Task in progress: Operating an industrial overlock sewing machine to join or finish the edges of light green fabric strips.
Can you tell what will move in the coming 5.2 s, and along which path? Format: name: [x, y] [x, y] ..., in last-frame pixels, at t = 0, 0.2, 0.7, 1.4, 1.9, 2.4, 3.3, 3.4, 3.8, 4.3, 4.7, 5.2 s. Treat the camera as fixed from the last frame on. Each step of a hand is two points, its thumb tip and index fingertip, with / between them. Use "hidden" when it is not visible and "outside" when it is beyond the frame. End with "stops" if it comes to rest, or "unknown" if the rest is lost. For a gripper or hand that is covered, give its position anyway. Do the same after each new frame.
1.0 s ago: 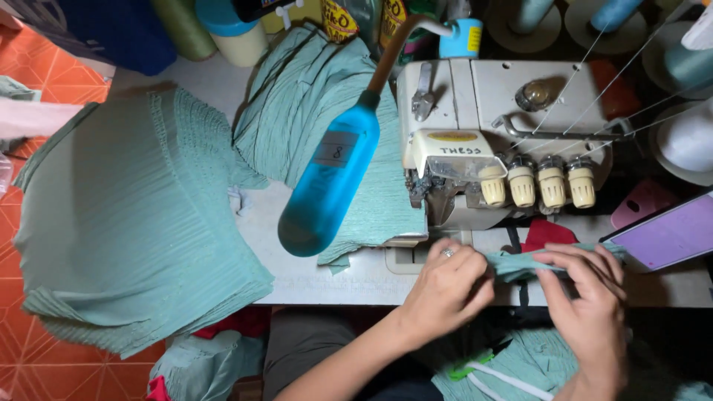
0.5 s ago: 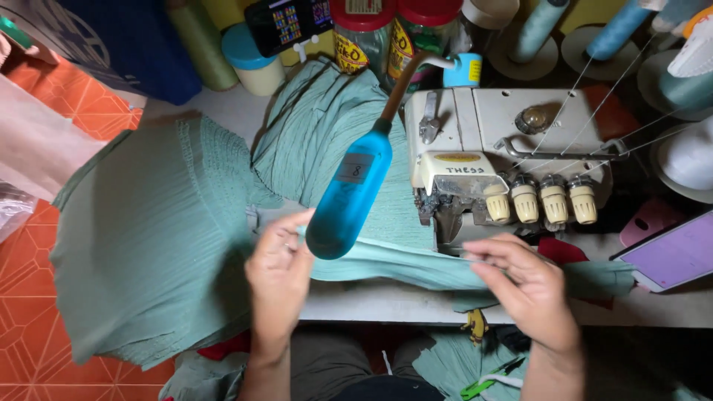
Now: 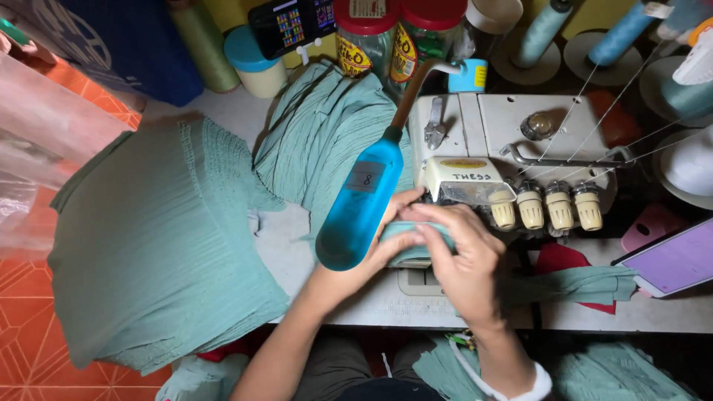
light green fabric strip: [403, 238] [401, 239] [400, 239] [403, 237] [404, 237] [413, 234] [410, 234] [411, 222] [403, 182] hidden hidden hidden
light green pleated fabric panel: [356, 167] [355, 170] [361, 171] [361, 167] [361, 167] [359, 161] [357, 158] [356, 145] [350, 132] [355, 142] [346, 175] [346, 175]
left hand: [424, 237]/[415, 206] [414, 213]/[400, 220] [412, 218]/[401, 219] [419, 231]/[415, 205] [416, 226]/[418, 204] [414, 216]/[412, 205] [413, 238]/[414, 214] [416, 237]/[416, 213] [406, 219]/[390, 148] [359, 180]/[370, 152] [348, 281]/[325, 258] [351, 268]/[329, 237]
right hand: [422, 224]/[418, 210] [470, 245]/[473, 232] [478, 253]/[467, 246] [466, 251]/[453, 242] [471, 260]/[429, 239] [469, 261]/[430, 242] [467, 259]/[430, 240] [469, 258]/[431, 239] [472, 255]/[438, 239] [407, 317]/[395, 309] [375, 306]/[374, 302] [375, 317]/[380, 316]

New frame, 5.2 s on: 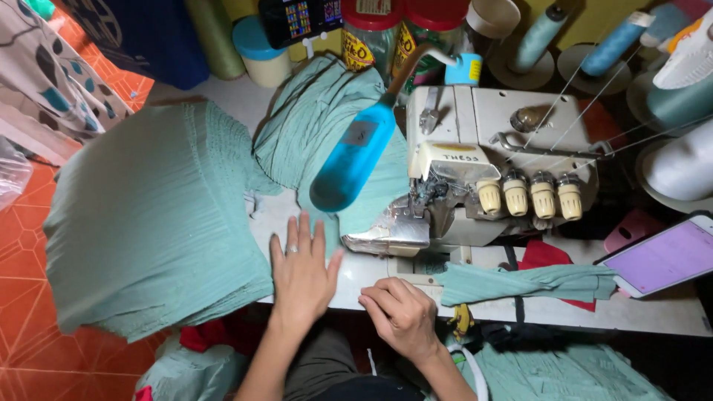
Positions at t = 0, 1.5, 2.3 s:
light green pleated fabric panel: [154, 217] [154, 217] [140, 225]
left hand: [340, 248]/[321, 219] [225, 245]/[179, 239] [103, 217]/[109, 218]
right hand: [361, 293]/[365, 293] [358, 293]/[360, 295] [286, 296]/[235, 294]

